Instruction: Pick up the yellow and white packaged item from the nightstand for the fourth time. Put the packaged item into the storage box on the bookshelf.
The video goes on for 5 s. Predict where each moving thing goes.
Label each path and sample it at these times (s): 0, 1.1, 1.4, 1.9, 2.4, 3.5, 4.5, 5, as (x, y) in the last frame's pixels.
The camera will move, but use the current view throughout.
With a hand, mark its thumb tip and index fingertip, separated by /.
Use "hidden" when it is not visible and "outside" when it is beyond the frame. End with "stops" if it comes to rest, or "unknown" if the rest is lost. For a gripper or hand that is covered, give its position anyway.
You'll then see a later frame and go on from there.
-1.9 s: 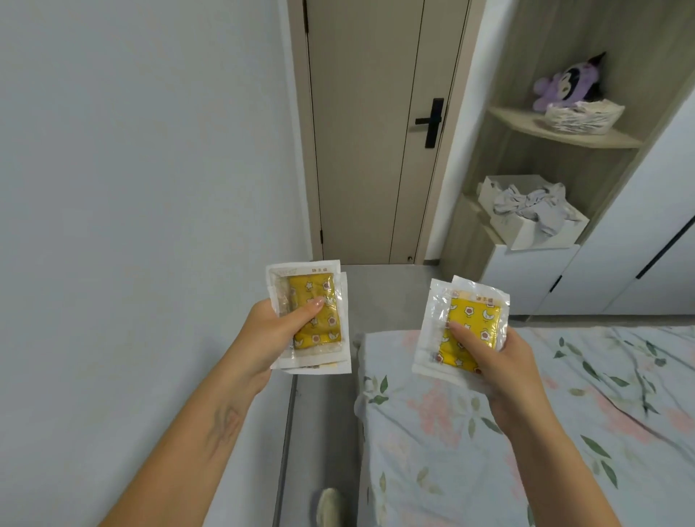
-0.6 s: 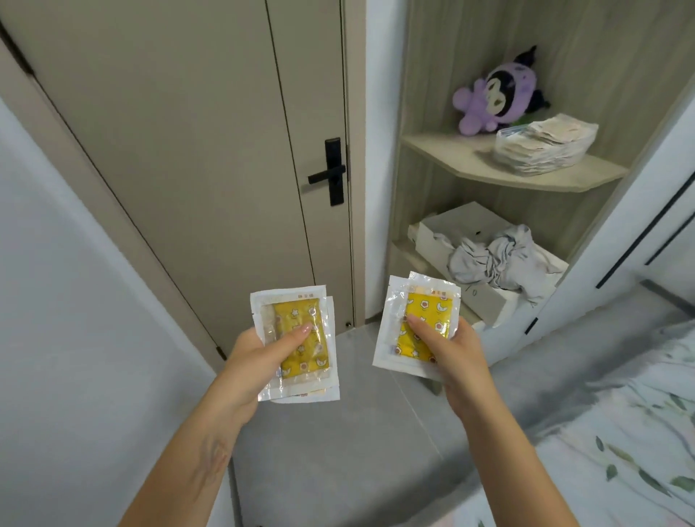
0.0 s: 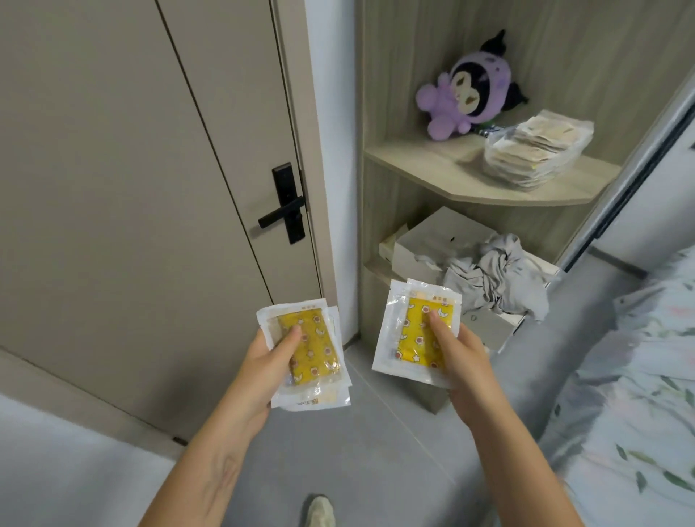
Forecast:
yellow and white packet bunch: (307, 353) hidden hidden (556, 90) hidden hidden hidden hidden
yellow and white packet bunch: (420, 332) (524, 135) (533, 106) (551, 99) (537, 110) (532, 128) stops
left hand: (301, 325)/(305, 317) (527, 118)/(511, 144) (520, 113)/(520, 114) (539, 106)/(524, 86) (526, 117)/(523, 78) (512, 127)/(501, 134) (531, 107)/(532, 108) (667, 195)/(666, 209)
right hand: (429, 312)/(416, 318) (561, 110)/(555, 120) (545, 107)/(542, 128) (553, 118)/(579, 81) (545, 122)/(565, 90) (542, 133)/(549, 137) (594, 132)/(595, 141) outside

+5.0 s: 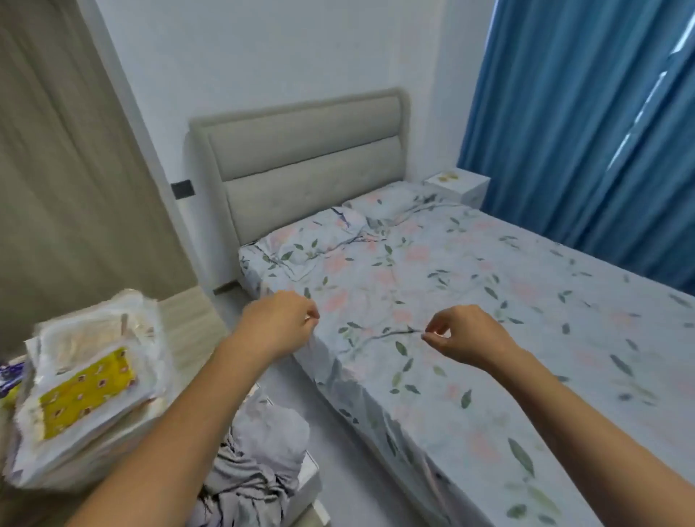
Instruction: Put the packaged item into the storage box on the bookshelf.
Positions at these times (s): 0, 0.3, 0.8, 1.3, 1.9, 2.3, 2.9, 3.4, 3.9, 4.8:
left hand: (316, 310)/(320, 313) (450, 371)/(443, 363) outside outside outside outside outside outside outside outside
right hand: (420, 336)/(427, 338) (611, 433)/(616, 439) outside outside outside outside outside outside outside outside

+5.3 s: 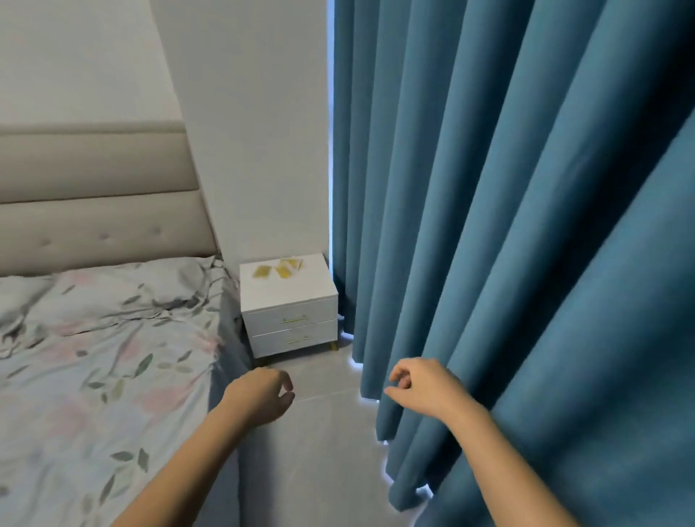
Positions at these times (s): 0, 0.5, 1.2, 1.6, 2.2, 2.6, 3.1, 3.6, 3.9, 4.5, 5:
yellow and white packet: (262, 272) (262, 272) (262, 272) (262, 272) (262, 272) (263, 271) (270, 278) (259, 267) (253, 274) (243, 278) (248, 278)
yellow and white packet: (283, 272) (283, 272) (283, 272) (283, 272) (283, 271) (285, 277) (282, 269) (268, 265) (262, 271) (253, 276) (257, 276)
left hand: (289, 389)/(289, 394) (300, 295)/(299, 298) (267, 225)/(267, 227) (255, 244)/(257, 248) (271, 279)/(274, 280) (260, 271)/(255, 269) (261, 271)/(260, 275) (259, 254)/(263, 260) (261, 264)/(258, 266) (255, 268)/(251, 271) (257, 269)/(254, 270)
right hand: (387, 390)/(389, 387) (348, 276)/(348, 277) (300, 207)/(302, 207) (289, 221)/(291, 220) (276, 270)/(287, 263) (280, 277)/(289, 266) (282, 263)/(282, 263) (268, 257)/(268, 258) (280, 257)/(285, 255) (289, 267)/(296, 267) (287, 267)/(292, 263)

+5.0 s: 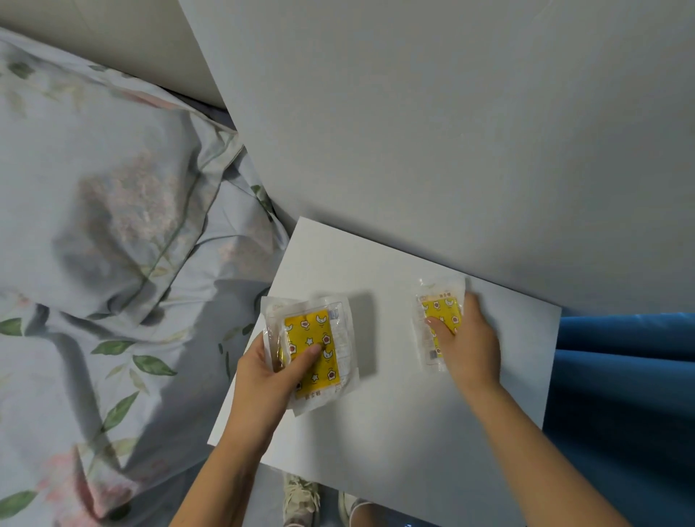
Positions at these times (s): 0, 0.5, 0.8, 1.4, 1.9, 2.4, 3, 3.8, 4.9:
yellow and white packet: (312, 351) (292, 355) hidden hidden hidden hidden hidden hidden hidden
yellow and white packet bunch: (442, 321) (454, 306) (475, 357) hidden hidden hidden hidden hidden hidden
left hand: (317, 350)/(308, 333) (295, 360)/(287, 330) unknown
right hand: (429, 318)/(454, 307) (440, 303)/(467, 276) unknown

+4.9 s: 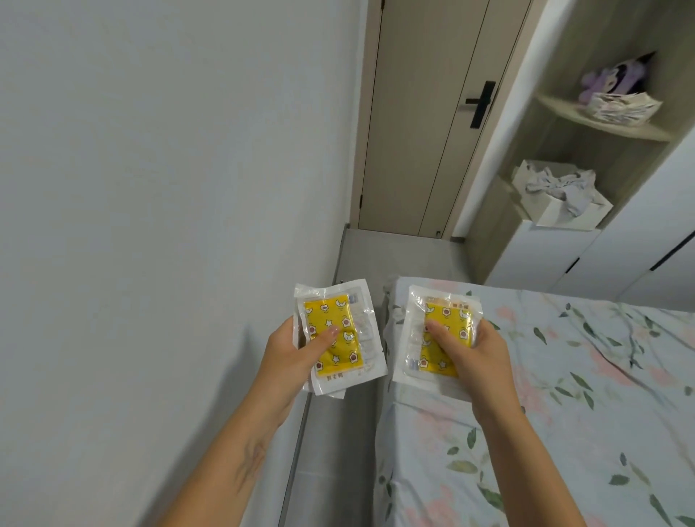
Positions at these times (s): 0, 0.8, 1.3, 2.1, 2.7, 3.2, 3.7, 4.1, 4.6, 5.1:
yellow and white packet: (335, 336) (390, 171) (408, 133) (453, 94) (527, 90) (584, 82) (620, 71) hidden hidden hidden
yellow and white packet bunch: (444, 340) (456, 175) (461, 141) (484, 99) (549, 94) (603, 87) (627, 75) (633, 66) (643, 72) (640, 76)
left hand: (336, 326)/(333, 318) (392, 166)/(390, 164) (409, 129)/(408, 128) (454, 92)/(455, 92) (529, 87)/(532, 89) (588, 79)/(591, 81) (631, 64)/(636, 74) (641, 55)/(641, 67) (643, 59)/(649, 60) (636, 69)/(642, 67)
right hand: (429, 319)/(440, 316) (450, 163)/(455, 168) (457, 132)/(461, 137) (483, 94)/(487, 96) (556, 87)/(553, 92) (611, 85)/(607, 82) (638, 70)/(637, 69) (638, 54)/(662, 63) (640, 75)/(652, 73) (642, 79)/(660, 72)

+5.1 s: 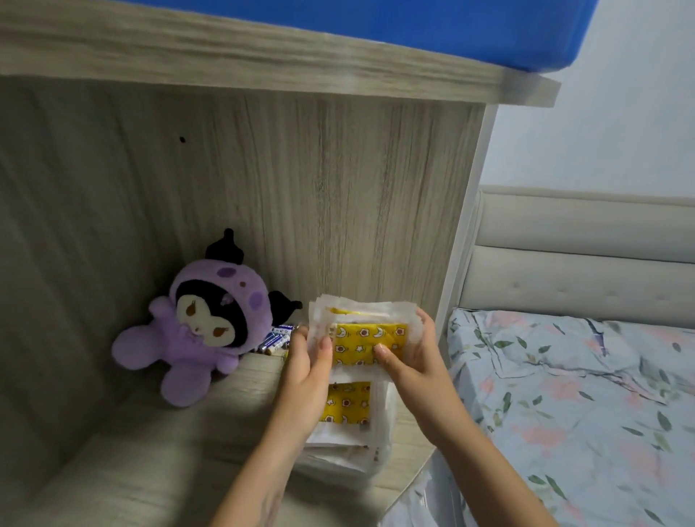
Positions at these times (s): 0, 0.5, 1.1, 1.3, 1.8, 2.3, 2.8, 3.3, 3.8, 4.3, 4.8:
yellow and white packet bunch: (366, 344) (362, 337) (353, 337) (348, 320) (349, 340) (349, 343) (350, 346) (351, 348) (346, 348) stops
left hand: (330, 333)/(331, 317) (326, 329)/(329, 312) (320, 321)/(326, 319) (321, 305)/(312, 332) (325, 326)/(307, 343) (325, 325)/(318, 349) (328, 333)/(329, 335) (333, 349)/(339, 328) (334, 469)/(345, 439) (336, 434)/(356, 411) (331, 428)/(342, 395)
right hand: (375, 348)/(388, 310) (372, 338)/(377, 302) (373, 319)/(381, 341) (368, 305)/(385, 331) (364, 332)/(382, 346) (365, 336)/(381, 343) (369, 323)/(378, 317) (375, 326)/(376, 326) (360, 327)/(361, 314) (358, 335)/(359, 318) (371, 321)/(373, 308)

